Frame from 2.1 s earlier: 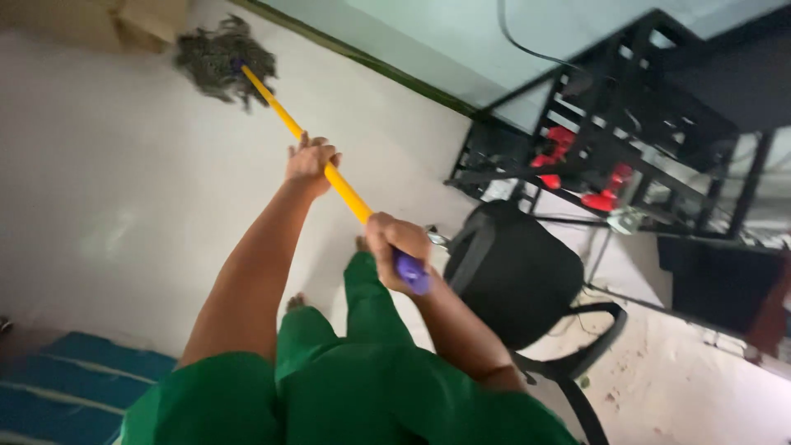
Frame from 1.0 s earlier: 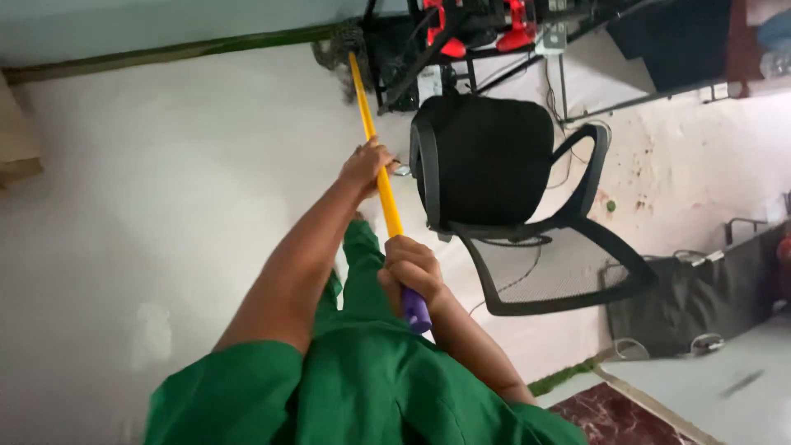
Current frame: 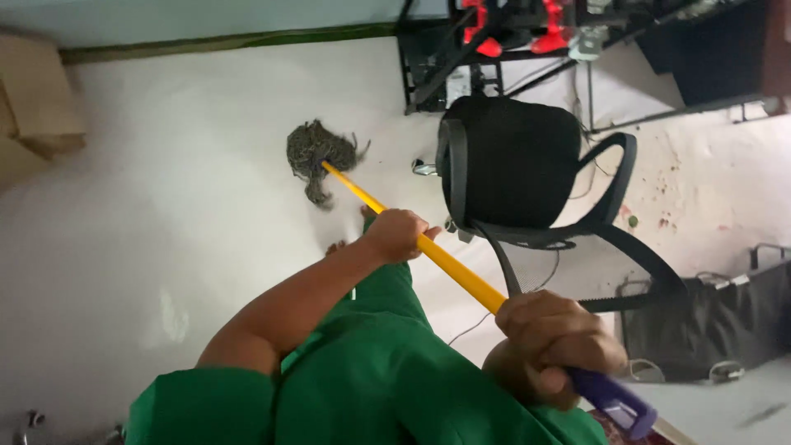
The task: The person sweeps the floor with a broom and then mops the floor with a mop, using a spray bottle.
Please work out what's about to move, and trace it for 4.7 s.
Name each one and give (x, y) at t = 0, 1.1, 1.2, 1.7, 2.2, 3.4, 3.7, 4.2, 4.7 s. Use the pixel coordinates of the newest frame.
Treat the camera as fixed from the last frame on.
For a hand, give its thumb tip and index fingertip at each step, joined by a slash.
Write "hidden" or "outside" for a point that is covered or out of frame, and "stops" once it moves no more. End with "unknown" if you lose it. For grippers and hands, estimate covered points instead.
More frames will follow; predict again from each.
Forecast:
string mop with yellow handle: (373, 204) (241, 159) (215, 176) (295, 296) (243, 300) (275, 288) (338, 394) (292, 422) (287, 400)
left hand: (436, 231)/(417, 240) (305, 163)/(305, 164) (276, 170)/(271, 176) (361, 227)/(360, 240) (301, 240)/(303, 250) (354, 230)/(337, 245) (401, 306)/(389, 321) (344, 335)/(335, 351) (336, 313)/(331, 322)
right hand: (552, 378)/(548, 364) (356, 228)/(360, 230) (312, 253)/(319, 253) (452, 355)/(456, 336) (362, 359)/(372, 357) (442, 315)/(444, 315) (510, 398)/(520, 421) outside outside

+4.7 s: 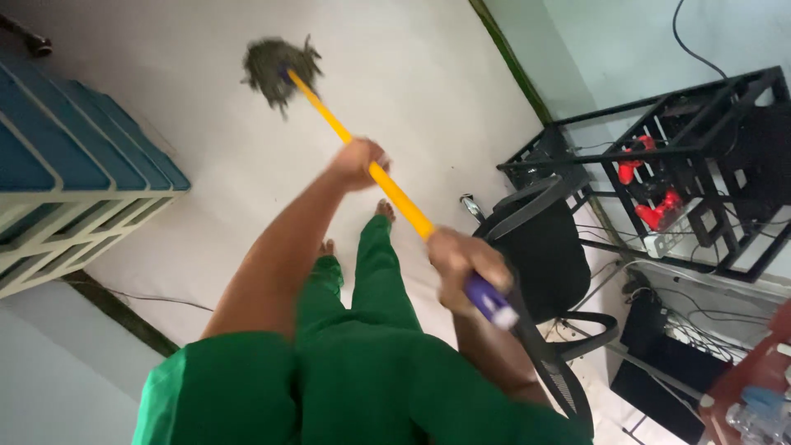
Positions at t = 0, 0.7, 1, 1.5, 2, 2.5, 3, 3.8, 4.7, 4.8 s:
string mop with yellow handle: (344, 135) (365, 83) (303, 63) (337, 156) (294, 176) (201, 301) (250, 346) (274, 340) (408, 322) (411, 300)
left hand: (389, 165)/(376, 166) (402, 122)/(394, 126) (346, 81)/(340, 93) (392, 143)/(383, 162) (352, 135)/(343, 157) (262, 254)/(255, 263) (328, 282)/(320, 280) (346, 264)/(340, 277) (449, 256)/(437, 274) (447, 244)/(435, 261)
right hand: (446, 267)/(457, 266) (456, 198)/(469, 208) (426, 114)/(442, 122) (579, 173)/(559, 163) (505, 147)/(507, 145) (334, 312)/(349, 307) outside outside (664, 418)/(646, 387) (662, 396)/(643, 369)

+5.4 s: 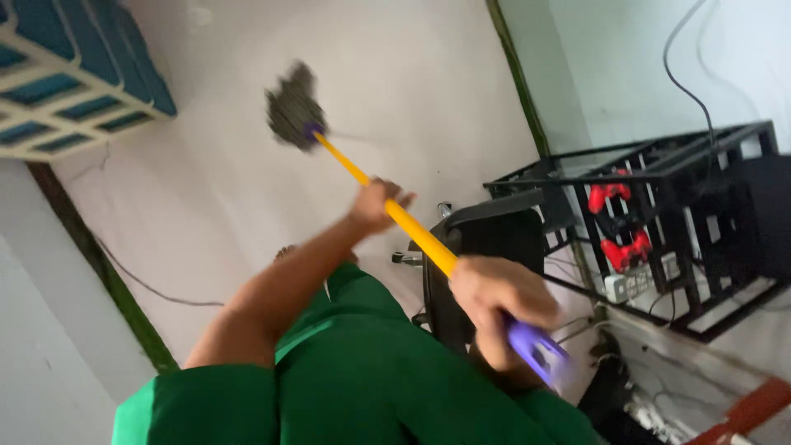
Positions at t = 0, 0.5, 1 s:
string mop with yellow handle: (363, 179) (413, 95) (431, 161)
left hand: (413, 197)/(393, 203) (405, 155)/(402, 140) (402, 215)/(405, 213)
right hand: (477, 300)/(478, 298) (355, 181)/(362, 196) (356, 248)/(374, 263)

